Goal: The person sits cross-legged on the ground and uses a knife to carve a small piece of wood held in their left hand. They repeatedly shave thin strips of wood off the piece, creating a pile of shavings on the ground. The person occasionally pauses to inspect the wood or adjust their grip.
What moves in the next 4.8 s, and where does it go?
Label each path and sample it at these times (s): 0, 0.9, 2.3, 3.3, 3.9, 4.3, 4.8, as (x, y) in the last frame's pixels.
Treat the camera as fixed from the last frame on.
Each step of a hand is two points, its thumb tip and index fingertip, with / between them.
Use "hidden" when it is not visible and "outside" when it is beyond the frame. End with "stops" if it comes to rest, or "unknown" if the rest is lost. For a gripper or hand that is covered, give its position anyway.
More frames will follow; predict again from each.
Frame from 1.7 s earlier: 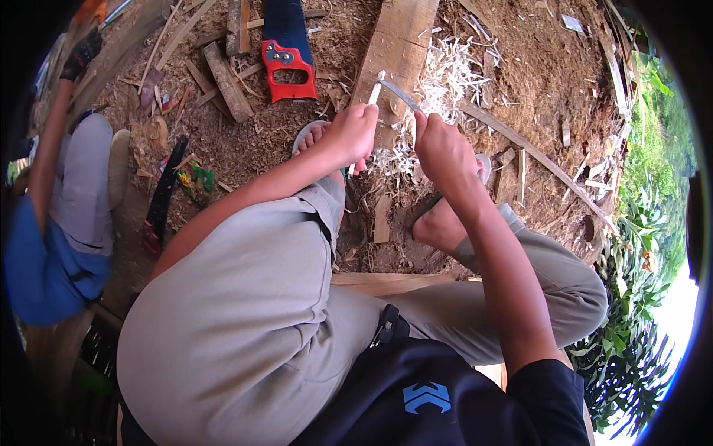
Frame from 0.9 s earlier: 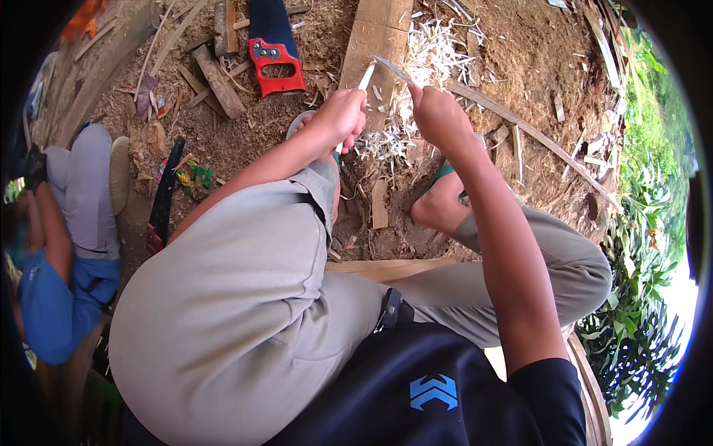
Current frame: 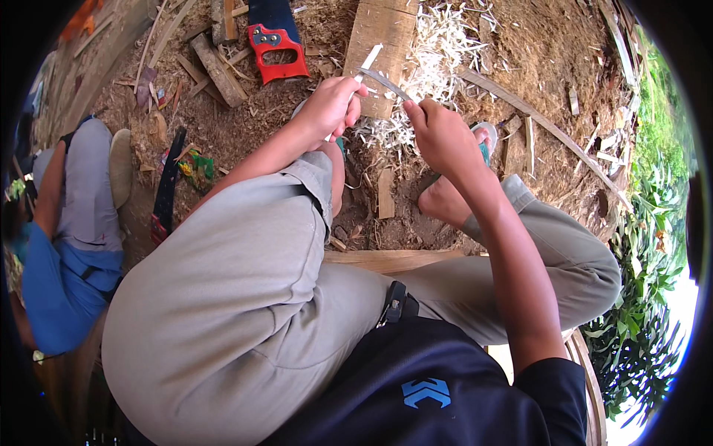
carving knife with curved blade: (391, 87) (370, 70) (387, 88) (369, 92) (357, 76) (409, 55) (372, 104)
thin pale wooden stick: (360, 76) (357, 72) (347, 93) (350, 78) (347, 79) (325, 84) (337, 110)
left hand: (356, 82)/(366, 94) (359, 80)/(363, 89) (348, 91)/(365, 94) (350, 87)/(352, 102) (349, 86)/(352, 100) (327, 95)/(329, 107) (345, 100)/(349, 113)
right hand: (411, 104)/(426, 125) (385, 89)/(402, 108) (407, 112)/(423, 131) (389, 113)/(407, 133) (370, 93)/(386, 113) (423, 76)/(432, 99) (397, 124)/(413, 143)

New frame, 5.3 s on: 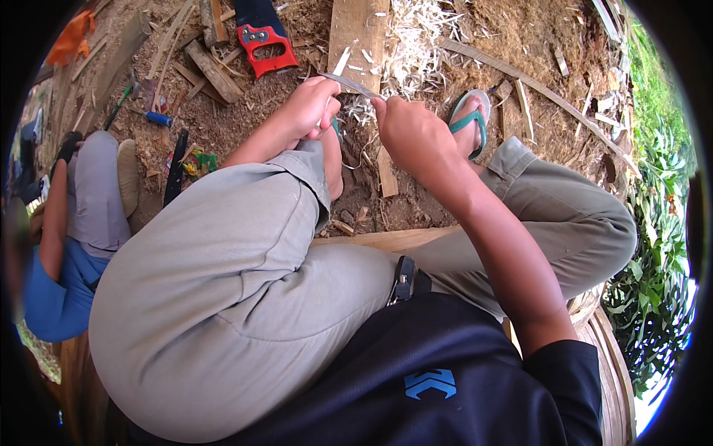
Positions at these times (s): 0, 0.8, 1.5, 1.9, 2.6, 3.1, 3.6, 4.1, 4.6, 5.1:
carving knife with curved blade: (355, 86) (360, 85) (352, 88) (340, 77) (357, 82) (361, 85) (353, 81) (354, 81) (350, 78) (360, 79)
thin pale wooden stick: (335, 74) (338, 74) (337, 74) (339, 67) (333, 88) (339, 72) (337, 72) (335, 76) (332, 74) (339, 89)
right hand: (377, 106)/(396, 126) (386, 101)/(402, 124) (369, 103)/(386, 124) (356, 95)/(375, 112) (378, 97)/(397, 117) (377, 102)/(394, 125) (368, 97)/(386, 117) (368, 97)/(385, 113) (365, 92)/(382, 108) (381, 95)/(399, 109)

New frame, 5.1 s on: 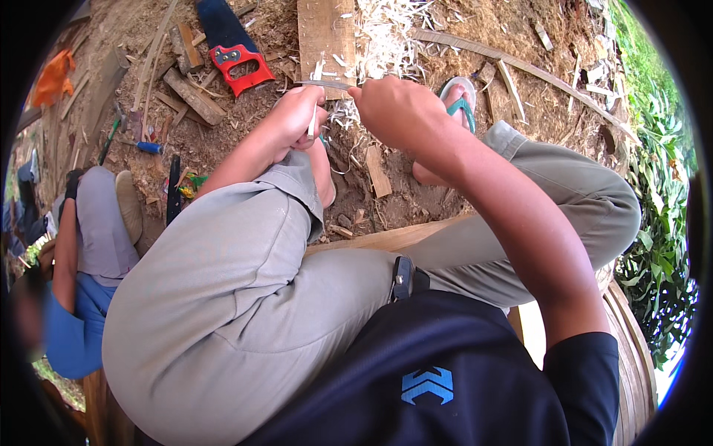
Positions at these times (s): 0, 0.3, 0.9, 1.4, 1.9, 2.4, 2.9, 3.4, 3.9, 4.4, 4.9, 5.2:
carving knife with curved blade: (333, 85) (330, 89) (335, 88) (326, 72) (332, 86) (326, 87) (320, 88) (315, 81) (336, 78) (331, 70) (332, 89) (337, 67)
right hand: (356, 99)/(377, 109) (350, 102)/(373, 119) (353, 91)/(377, 105) (341, 83)/(364, 95) (355, 91)/(381, 103) (347, 103)/(372, 117) (359, 126)/(362, 115) (331, 92)/(352, 105) (359, 87)/(383, 99) (345, 81)/(368, 96) (358, 99)/(381, 114) (353, 77)/(375, 97)

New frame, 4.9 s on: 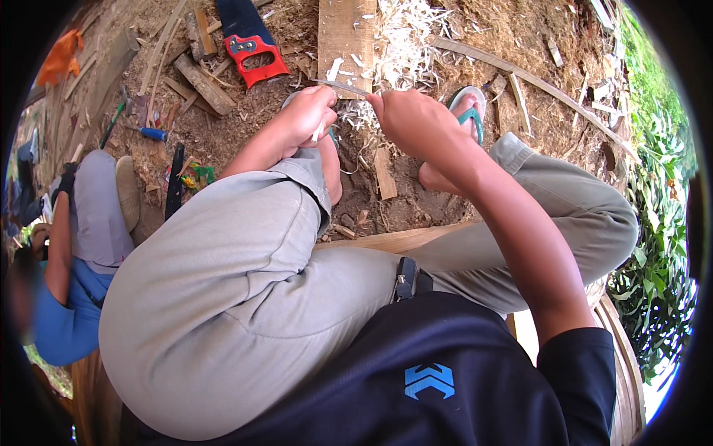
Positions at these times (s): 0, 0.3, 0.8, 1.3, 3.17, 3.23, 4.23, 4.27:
carving knife with curved blade: (349, 88) (354, 67) (351, 87) (356, 78) (361, 71) (352, 78) stops
right hand: (374, 100)/(395, 117) (369, 78)/(389, 99) (372, 102)/(393, 119) (375, 88)/(394, 108) (374, 84)/(395, 100) (372, 87)/(394, 104) stops

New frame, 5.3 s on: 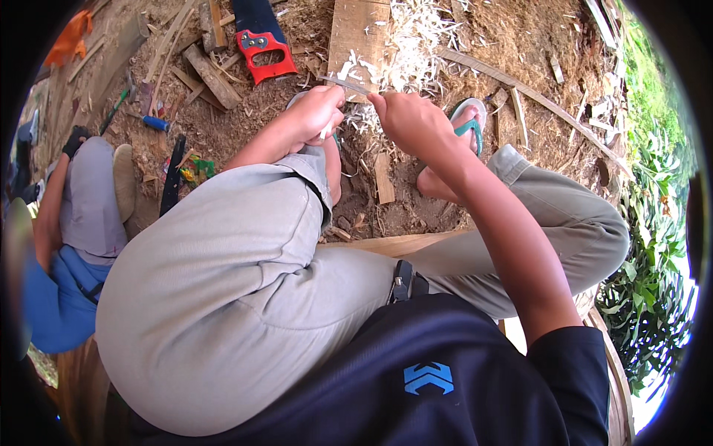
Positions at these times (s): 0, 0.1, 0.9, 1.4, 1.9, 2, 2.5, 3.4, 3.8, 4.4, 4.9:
carving knife with curved blade: (354, 87) (350, 87) (354, 80) (349, 74) (352, 66) (361, 69) (357, 69) (359, 68) (381, 39) hidden hidden
thin pale wooden stick: (336, 90) (335, 90) (335, 95) (336, 90) (334, 94) (335, 98) (334, 97) (330, 98) (321, 84) hidden hidden
left hand: (340, 94)/(341, 107) (338, 95)/(340, 108) (339, 96)/(341, 106) (340, 95)/(340, 106) (340, 95)/(341, 104) (341, 96)/(343, 105) (342, 94)/(342, 104) (335, 91)/(335, 103) (325, 75)/(327, 93) unknown
right hand: (373, 97)/(393, 118) (371, 98)/(391, 119) (377, 88)/(393, 108) (366, 84)/(384, 106) (366, 74)/(383, 93) (373, 77)/(390, 97) (374, 78)/(392, 101) (376, 81)/(392, 103) (398, 51)/(409, 77) unknown

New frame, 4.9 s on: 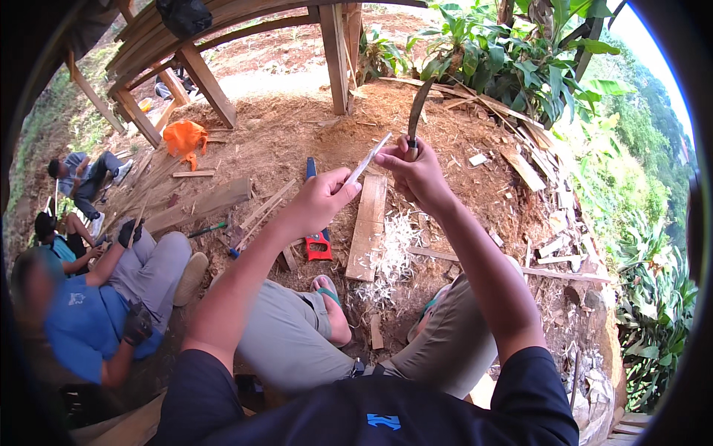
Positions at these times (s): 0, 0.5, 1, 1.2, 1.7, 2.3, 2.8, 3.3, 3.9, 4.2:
carving knife with curved blade: (414, 118) (419, 176) (414, 187) (403, 195) (383, 247) (365, 282) (367, 284) (367, 273) (363, 283) (367, 272)
thin pale wooden stick: (363, 164) (367, 208) (380, 229) (380, 242) (355, 273) (356, 279) stops
left hand: (358, 187)/(350, 196) (370, 227)/(367, 236) (381, 244)/(377, 251) (379, 243)/(379, 257) (356, 282)/(357, 288) (356, 289)/(358, 292) stops
right hand: (382, 155)/(405, 150) (396, 196)/(411, 203) (388, 216)/(409, 216) (384, 223)/(402, 223) (392, 253)/(404, 264) (375, 285)/(387, 296) (376, 288)/(390, 301) (373, 279)/(384, 290) (373, 287)/(385, 299) (374, 277)/(383, 289)

